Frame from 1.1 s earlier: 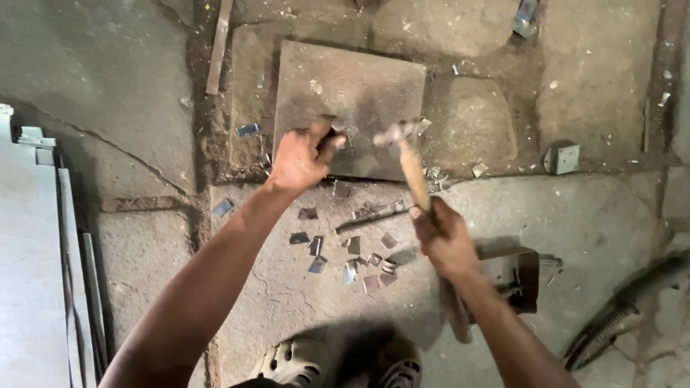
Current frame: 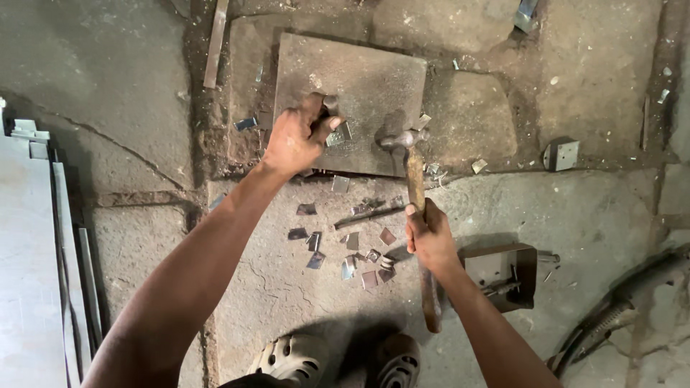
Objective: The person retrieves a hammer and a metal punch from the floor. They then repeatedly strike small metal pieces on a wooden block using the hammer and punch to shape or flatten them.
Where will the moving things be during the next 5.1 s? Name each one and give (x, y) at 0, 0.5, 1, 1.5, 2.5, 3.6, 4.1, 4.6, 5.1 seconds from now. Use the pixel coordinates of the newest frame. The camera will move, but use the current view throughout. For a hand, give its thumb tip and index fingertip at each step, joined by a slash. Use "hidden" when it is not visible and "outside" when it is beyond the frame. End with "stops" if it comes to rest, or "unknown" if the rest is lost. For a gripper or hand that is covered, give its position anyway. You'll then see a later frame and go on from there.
ball-peen hammer with wooden handle: (417, 207) (419, 206) (418, 196) (418, 205) (428, 193) (404, 210) (406, 211) (410, 205) (417, 192)
short metal punch: (327, 110) (331, 110) (339, 120) (318, 111) (335, 120) (312, 107) (323, 109) (329, 109) (338, 117)
left hand: (337, 118)/(327, 105) (337, 116)/(329, 101) (339, 124)/(338, 113) (327, 120)/(315, 109) (332, 128)/(333, 111) (307, 122)/(312, 110) (327, 118)/(320, 106) (325, 118)/(321, 102) (330, 118)/(335, 109)
right hand: (409, 206)/(410, 219) (407, 204)/(412, 217) (408, 198)/(417, 197) (409, 210)/(414, 221) (422, 203)/(422, 208) (396, 212)/(396, 224) (396, 211)/(397, 222) (401, 207)/(401, 220) (406, 202)/(406, 207)

